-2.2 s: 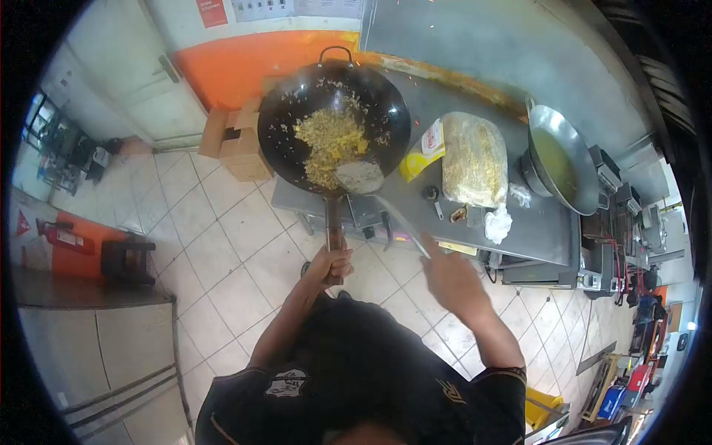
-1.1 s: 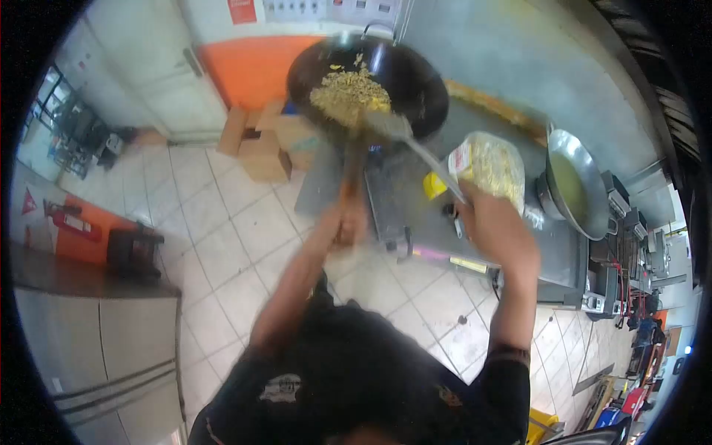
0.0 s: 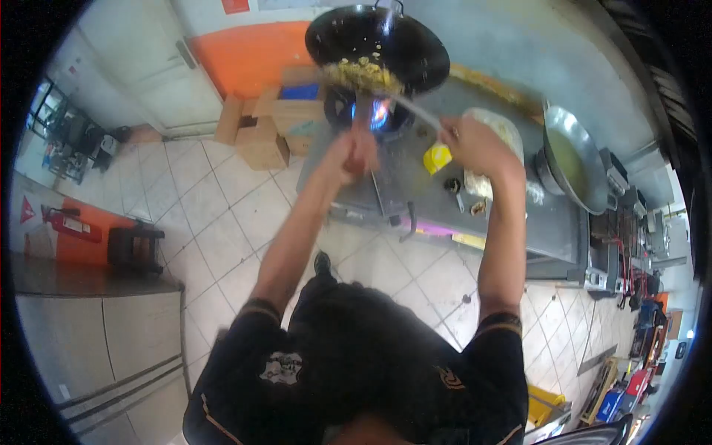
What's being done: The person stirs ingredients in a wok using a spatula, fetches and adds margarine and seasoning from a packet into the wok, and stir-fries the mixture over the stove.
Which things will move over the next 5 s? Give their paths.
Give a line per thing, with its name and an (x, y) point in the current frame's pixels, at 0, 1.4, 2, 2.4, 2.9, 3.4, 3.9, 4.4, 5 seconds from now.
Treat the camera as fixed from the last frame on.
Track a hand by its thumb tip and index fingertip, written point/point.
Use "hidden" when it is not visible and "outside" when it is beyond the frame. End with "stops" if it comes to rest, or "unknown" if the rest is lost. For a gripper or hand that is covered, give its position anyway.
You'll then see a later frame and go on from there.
black wok with wooden handle: (376, 53) (362, 81) (357, 83) (357, 84) (359, 84) (360, 85) stops
long metal spatula: (409, 106) (420, 96) (415, 105) (388, 102) (397, 129) (396, 132) (391, 116) (396, 114) (379, 98)
left hand: (356, 139)/(359, 148) (343, 173)/(339, 174) (344, 174)/(343, 173) (346, 175)/(344, 175) (349, 175)/(345, 177) (343, 174)/(340, 176) (331, 169)/(329, 170) stops
right hand: (455, 150)/(457, 149) (437, 141)/(447, 146) (422, 135)/(437, 141) (387, 133)/(391, 133) (404, 155)/(411, 160) (406, 151)/(417, 154) (393, 140)/(404, 142) (407, 146)/(412, 143) (394, 118)/(405, 123)

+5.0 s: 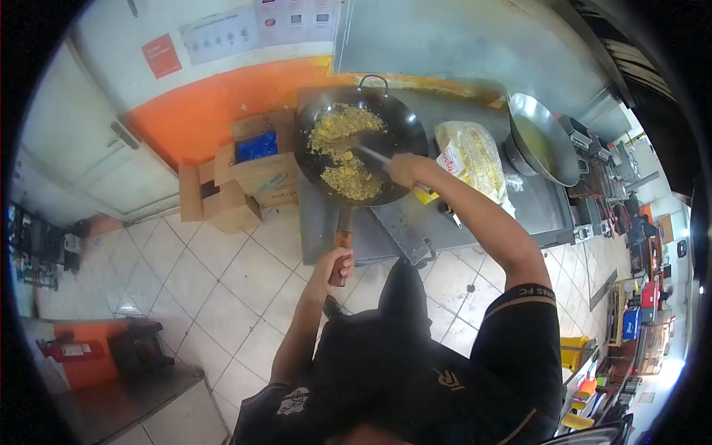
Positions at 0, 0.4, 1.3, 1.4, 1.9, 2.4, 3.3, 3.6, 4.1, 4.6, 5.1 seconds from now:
black wok with wooden handle: (360, 147) (359, 145) (354, 142) (355, 141) (356, 144) (361, 145) (359, 147) (362, 151) (355, 169) (385, 149) (377, 155)
long metal spatula: (372, 154) (368, 171) (383, 176) (384, 146) (417, 192) (394, 190) (371, 152) (418, 189) (456, 219) (498, 194) (505, 187)
left hand: (349, 250)/(347, 254) (348, 249)/(348, 255) (311, 237)/(307, 238) (312, 238)/(307, 238) (316, 240)/(311, 241) (349, 250)/(345, 253) (359, 247)/(361, 251) (379, 248)/(373, 252) (365, 293)/(367, 289) (400, 254)/(401, 266) (405, 234)/(410, 240)
right hand: (395, 174)/(404, 175) (414, 204)/(403, 196) (389, 192)/(400, 208) (384, 177)/(387, 191) (454, 213)/(438, 194) (426, 201)/(406, 186) (399, 170)/(391, 159) (453, 186)/(451, 185) (498, 246)/(490, 224) (535, 217)/(527, 200) (538, 215)/(531, 197)

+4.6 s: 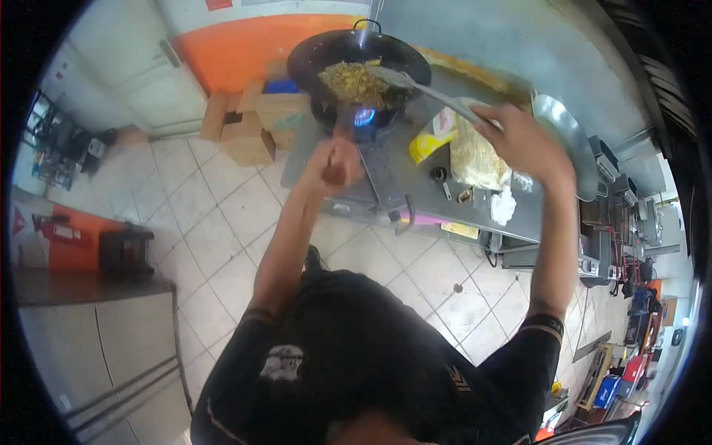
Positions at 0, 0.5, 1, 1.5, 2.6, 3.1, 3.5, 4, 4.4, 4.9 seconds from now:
black wok with wooden handle: (358, 70) (355, 82) (380, 47) (360, 72) (368, 59) (361, 83) (360, 91) stops
long metal spatula: (436, 95) (452, 97) (443, 78) (459, 96) (425, 79) (431, 105) (410, 115) (396, 109) (387, 118) (381, 122)
left hand: (338, 152)/(335, 163) (356, 145)/(359, 152) (365, 144)/(366, 156) (359, 130)/(368, 134) (359, 144)/(360, 149) (357, 179)/(353, 178) (360, 179)/(355, 177) (352, 182)/(369, 192) (397, 212)/(403, 219) (398, 220)/(393, 227)
right hand: (483, 128)/(480, 115) (494, 137)/(492, 122) (486, 124)/(484, 112) (498, 134)/(494, 118) (469, 129)/(466, 113) (464, 147)/(463, 135) (434, 137)/(435, 134) (406, 127)/(409, 125) (408, 132)/(412, 130) (409, 130)/(415, 135)

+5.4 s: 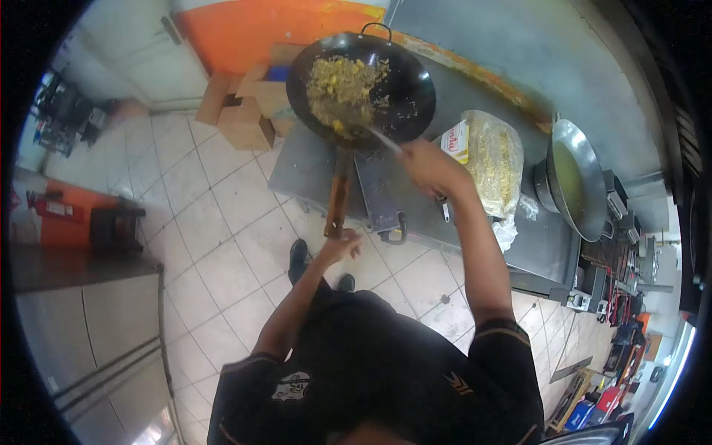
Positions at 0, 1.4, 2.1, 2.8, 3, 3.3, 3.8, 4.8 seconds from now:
black wok with wooden handle: (360, 91) (357, 82) (358, 79) (353, 80) (351, 77) (352, 79) (356, 80) (370, 92)
long metal spatula: (378, 135) (339, 126) (353, 131) (365, 95) (331, 114) (368, 86) (392, 98) (358, 105)
left hand: (360, 241)/(360, 243) (329, 185)/(325, 195) (306, 177)/(303, 183) (308, 177)/(305, 182) (305, 174)/(302, 179) (306, 177)/(301, 180) (299, 173)/(294, 179) (309, 170)/(295, 174)
right hand: (402, 154)/(403, 160) (351, 151)/(355, 152) (347, 178)/(356, 176) (380, 133)/(394, 138) (347, 128)/(365, 140) (388, 127)/(397, 133) (383, 130)/(387, 134) (334, 140)/(343, 137)

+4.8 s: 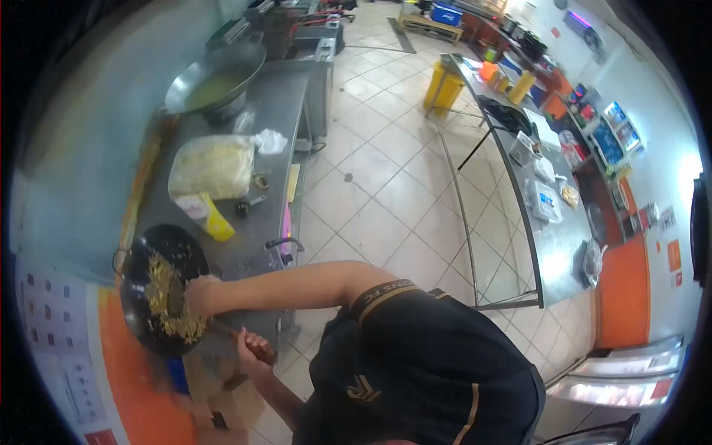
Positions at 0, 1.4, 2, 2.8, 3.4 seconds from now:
black wok with wooden handle: (167, 290) (163, 292) (165, 286) (166, 286) (181, 221)
long metal spatula: (178, 298) (162, 288) (186, 297) (189, 290) (200, 224)
left hand: (240, 329)/(246, 341) (239, 336)/(243, 341) (242, 334)/(244, 338) (237, 328)/(244, 322) (281, 174)/(277, 182)
right hand: (208, 313)/(205, 305) (167, 301)/(173, 296) (206, 293)/(207, 288) (221, 295)/(216, 288) (265, 157)/(262, 136)

